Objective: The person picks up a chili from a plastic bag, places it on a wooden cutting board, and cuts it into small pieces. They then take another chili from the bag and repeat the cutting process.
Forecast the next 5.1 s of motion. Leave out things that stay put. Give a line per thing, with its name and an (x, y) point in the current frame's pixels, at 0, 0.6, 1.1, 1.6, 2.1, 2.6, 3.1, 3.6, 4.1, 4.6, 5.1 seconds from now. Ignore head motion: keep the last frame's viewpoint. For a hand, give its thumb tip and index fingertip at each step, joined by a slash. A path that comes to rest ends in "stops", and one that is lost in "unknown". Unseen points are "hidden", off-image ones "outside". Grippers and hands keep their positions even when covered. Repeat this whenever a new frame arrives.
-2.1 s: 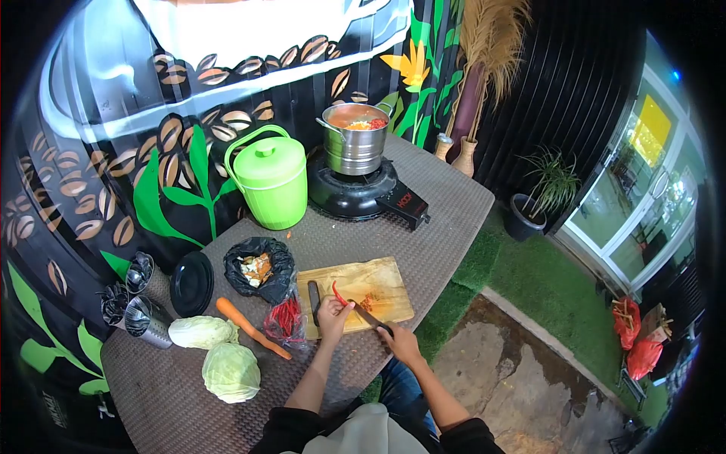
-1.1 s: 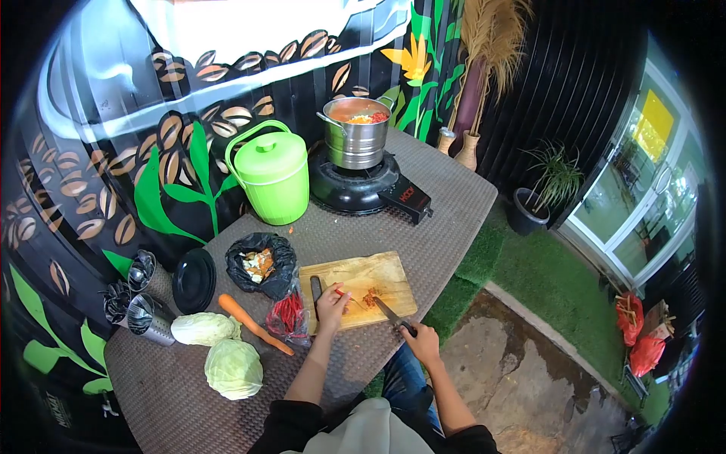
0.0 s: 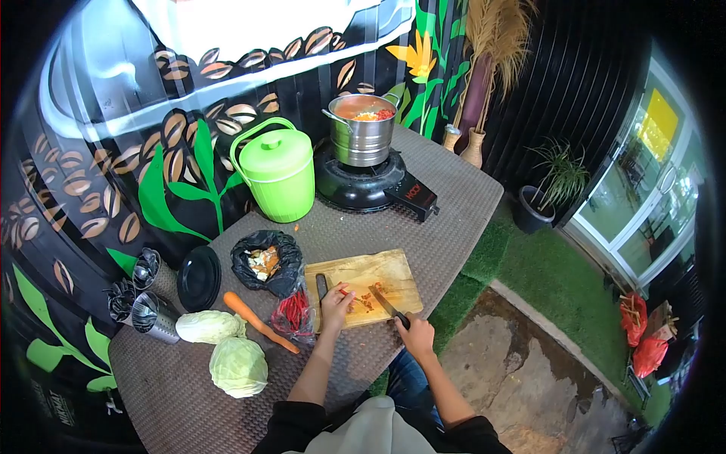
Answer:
black-handled kitchen knife: (390, 309) (374, 314) (379, 309) (391, 306) (391, 299) (395, 294) (363, 285) stops
red chili pepper: (345, 293) (339, 291) (344, 289) (344, 284) (353, 289) (351, 281) (367, 286) (368, 284) (333, 286) (322, 300) (333, 304)
left hand: (354, 293)/(348, 284) (347, 289)/(341, 283) (348, 291)/(339, 279) (345, 286)/(345, 284) (353, 292)/(347, 286) (349, 284)/(350, 279) (362, 290)/(363, 283) (363, 292)/(363, 284) (335, 290)/(333, 283) (323, 300)/(326, 299) (339, 307)/(335, 300)
right hand: (397, 319)/(406, 321) (382, 325)/(392, 326) (385, 322)/(393, 322) (401, 317)/(409, 316) (397, 309)/(406, 310) (399, 307)/(407, 310) (390, 288)/(397, 275) (379, 285)/(383, 283) (356, 270)/(358, 271) (275, 250)/(271, 244) (391, 315)/(395, 301)

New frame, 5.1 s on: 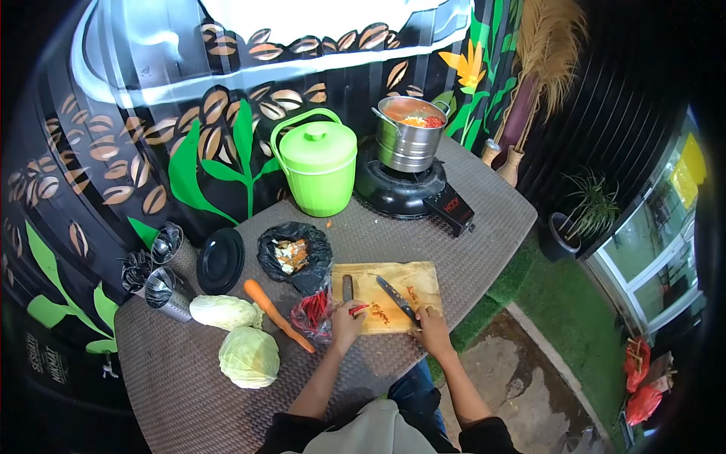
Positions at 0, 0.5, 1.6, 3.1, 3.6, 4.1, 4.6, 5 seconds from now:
black-handled kitchen knife: (398, 300) (410, 312) (430, 317) (437, 314) (431, 312) (423, 310) stops
red chili pepper: (357, 309) (368, 304) (391, 295) (404, 306) stops
left hand: (363, 313)/(360, 305) (374, 305)/(370, 299) (393, 297)/(394, 293) (408, 306)/(406, 303) stops
right hand: (414, 329)/(421, 315) (414, 337)/(420, 320) (421, 335)/(428, 332) (425, 335)/(432, 331) (421, 329)/(429, 330) (415, 327)/(424, 327) stops

